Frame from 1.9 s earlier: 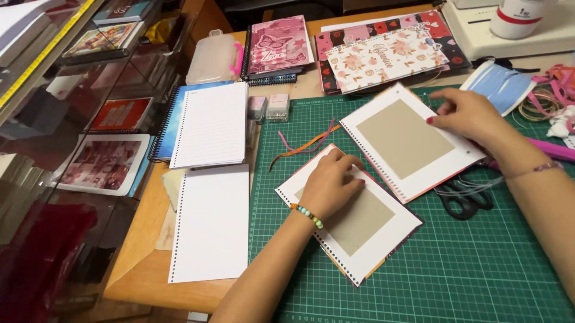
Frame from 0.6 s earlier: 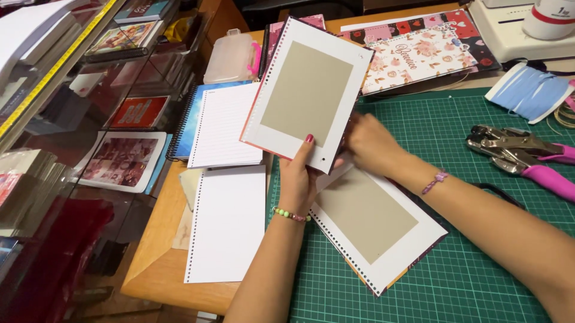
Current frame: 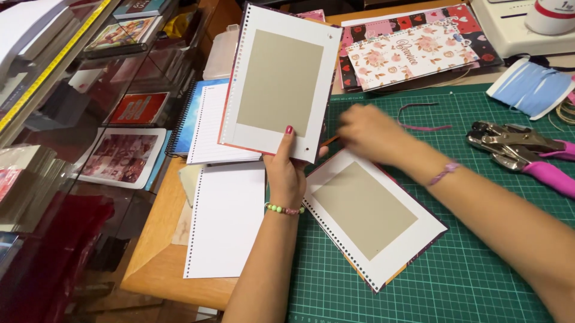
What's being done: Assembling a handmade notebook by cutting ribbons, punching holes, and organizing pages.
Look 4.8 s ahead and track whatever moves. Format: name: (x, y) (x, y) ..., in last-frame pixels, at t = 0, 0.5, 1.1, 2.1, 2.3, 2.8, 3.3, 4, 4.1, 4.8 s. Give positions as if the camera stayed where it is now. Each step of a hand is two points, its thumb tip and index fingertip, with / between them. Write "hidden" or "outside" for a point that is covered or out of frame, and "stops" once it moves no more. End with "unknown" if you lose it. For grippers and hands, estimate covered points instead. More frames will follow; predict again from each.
purple patterned notebook cover with white and grey inside: (279, 83) (268, 85) (350, 117) (382, 151) (385, 151) (384, 139) (380, 151) (362, 123) (374, 118) (385, 151)
orange ribbon: (331, 140) (347, 129) (367, 150) (364, 154) (361, 156) (357, 157) (362, 154) (417, 166) (419, 149) (404, 173)
left hand: (291, 122)/(288, 127) (281, 123)/(279, 127) (360, 153)/(361, 146) (351, 157)/(356, 160) (350, 159)/(355, 161) (348, 157)/(354, 157) (345, 156)/(354, 147) (339, 138)/(343, 131) (343, 132)/(347, 135) (343, 144)/(328, 116)
right hand: (348, 144)/(347, 140) (290, 147)/(288, 143) (380, 148)/(375, 151) (363, 157)/(357, 155) (360, 157)/(354, 151) (359, 155)/(358, 155) (363, 154)/(361, 154) (384, 115)/(381, 112) (401, 98)/(401, 97) (356, 119)/(354, 116)

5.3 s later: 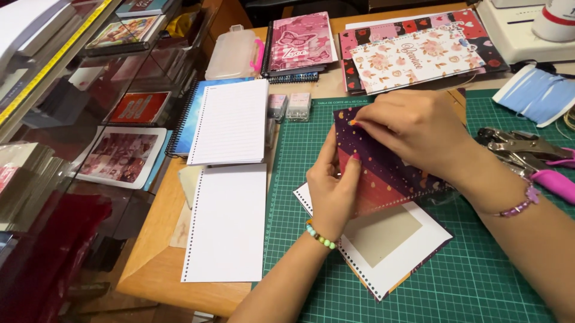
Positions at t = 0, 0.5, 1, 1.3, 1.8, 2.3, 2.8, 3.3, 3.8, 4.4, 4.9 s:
purple patterned notebook cover with white and grey inside: (395, 157) (393, 164) (393, 169) (403, 161) (423, 173) (414, 174) (397, 177) (400, 138) (387, 77) (354, 61) (380, 72)
orange ribbon: (354, 123) (388, 150) (423, 178) (419, 159) (437, 157) (430, 160) (352, 143) (359, 151) (358, 157) (340, 171) (348, 190)
left hand: (350, 157)/(334, 122) (365, 164)/(345, 127) (365, 165)/(347, 130) (370, 168)/(358, 132) (357, 148)/(366, 143) (358, 149)/(360, 152) (344, 148)/(345, 149) (341, 157)/(348, 160) (343, 146)/(357, 154) (330, 141)/(338, 154) (345, 144)/(351, 152)
right hand: (360, 119)/(361, 121) (363, 126)/(382, 132) (390, 133)/(386, 132) (379, 128)/(387, 117) (369, 143)/(381, 138) (365, 148)/(365, 138) (362, 143)/(357, 140) (368, 179)/(356, 148) (375, 172)/(394, 178) (413, 127)/(422, 134) (416, 94)/(420, 72)

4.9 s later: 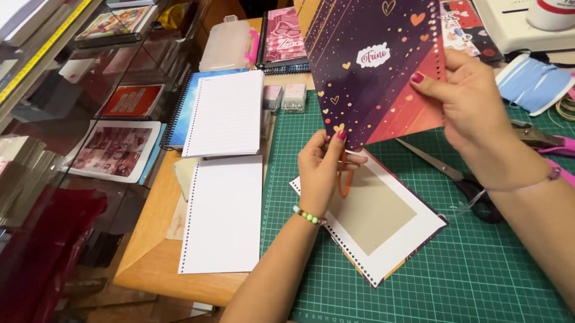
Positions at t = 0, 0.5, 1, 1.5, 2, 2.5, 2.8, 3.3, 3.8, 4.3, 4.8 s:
purple patterned notebook cover with white and grey inside: (376, 61) (378, 60) (389, 72) (388, 146) (374, 169) stops
orange ribbon: (344, 179) (346, 177) (348, 175) (350, 219) (344, 224) stops
stack of lined punched pages: (224, 113) (224, 113) (224, 113) (224, 113) (224, 113) (224, 113) (221, 112) (208, 111) stops
small clear box of gold eyelets: hidden hidden hidden hidden hidden (261, 130) (261, 130) (261, 130) (262, 126) (339, 111) (363, 130)
left hand: (341, 134)/(347, 141) (346, 138)/(349, 145) (351, 143)/(345, 158) (326, 131)/(325, 159) (366, 169)/(357, 177) (364, 176)/(354, 180) (364, 172)/(355, 175) (363, 172)/(356, 176) (364, 175)/(355, 178) (343, 151)/(344, 155) (371, 144)/(351, 118)
right hand: (411, 82)/(416, 60) (415, 81)/(419, 58) (423, 80)/(420, 68) (410, 112)/(409, 79) (345, 135)/(345, 122) (266, 131)/(265, 123) (253, 109)/(261, 114) (246, 120)/(254, 113) (266, 146)/(259, 122) (343, 137)/(338, 97) (371, 161)/(370, 111)

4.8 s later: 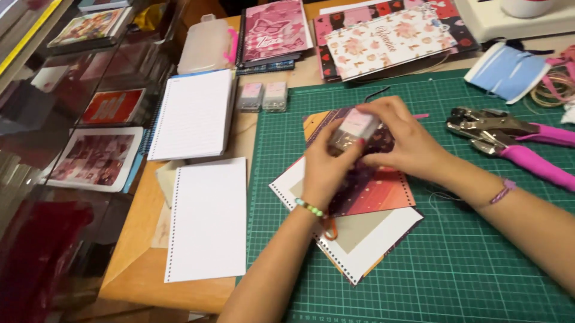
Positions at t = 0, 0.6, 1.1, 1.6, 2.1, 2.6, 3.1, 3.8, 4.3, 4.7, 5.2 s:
small clear box of gold eyelets: (354, 131) (367, 148) (370, 150) (366, 152) (305, 135) (276, 141) (275, 143) (277, 140) (287, 135) stops
left hand: (362, 145)/(342, 119) (372, 162)/(359, 123) (375, 166)/(363, 124) (373, 170)/(348, 113) (315, 146)/(277, 100) (291, 145)/(252, 109) (285, 151)/(254, 110) (294, 147)/(254, 109) (299, 150)/(255, 109) (244, 123)/(247, 121) (244, 124)/(251, 130)
right hand: (364, 162)/(361, 111) (374, 157)/(360, 130) (379, 162)/(369, 135) (372, 160)/(364, 136) (301, 101)/(301, 105) (284, 138)/(281, 134) (282, 141)/(278, 135) (278, 128)/(280, 126) (298, 125)/(296, 123) (275, 145)/(273, 140) (271, 154)/(274, 152)

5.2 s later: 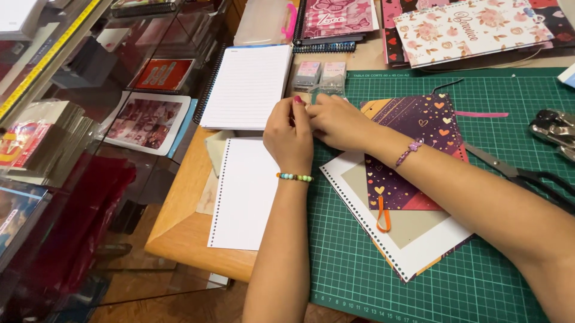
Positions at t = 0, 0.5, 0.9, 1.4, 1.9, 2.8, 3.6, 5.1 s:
purple patterned notebook cover with white and grey inside: (415, 154) (415, 154) (415, 154) (415, 154) (415, 154) (415, 154) (427, 150) (554, 82)
left hand: (296, 99)/(301, 107) (298, 100)/(303, 106) (332, 103)/(335, 110) (338, 104)/(342, 112) (357, 113)/(359, 122) (384, 150)/(367, 161) (396, 177)/(378, 169) (425, 137)/(431, 131)
right hand: (312, 136)/(316, 134) (317, 137)/(317, 135) (387, 186)/(386, 189) (392, 183)/(390, 181) (397, 184)/(393, 184) (468, 132)/(461, 124) (445, 119)/(449, 93) (459, 143)/(451, 139)

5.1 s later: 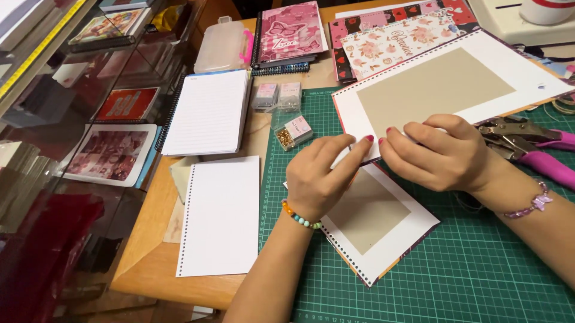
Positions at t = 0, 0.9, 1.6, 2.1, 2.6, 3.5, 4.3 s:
purple patterned notebook cover with white and grey inside: (445, 94) (441, 94) (440, 93) (447, 85) (450, 84) (464, 82) (359, 51)
orange ribbon: hidden (368, 178) (366, 181) (359, 179) (365, 154) (355, 187) (335, 177)
left hand: (362, 147)/(366, 142) (355, 155)/(367, 153) (356, 159)/(365, 157) (338, 168)/(365, 157) (362, 149)/(360, 153) (359, 145)/(362, 138) (323, 126)/(324, 131)
right hand: (389, 150)/(385, 147) (387, 150)/(386, 148) (396, 156)/(392, 151) (399, 162)/(393, 155) (390, 146)/(391, 145) (382, 117)/(398, 130) (384, 72)/(383, 58)

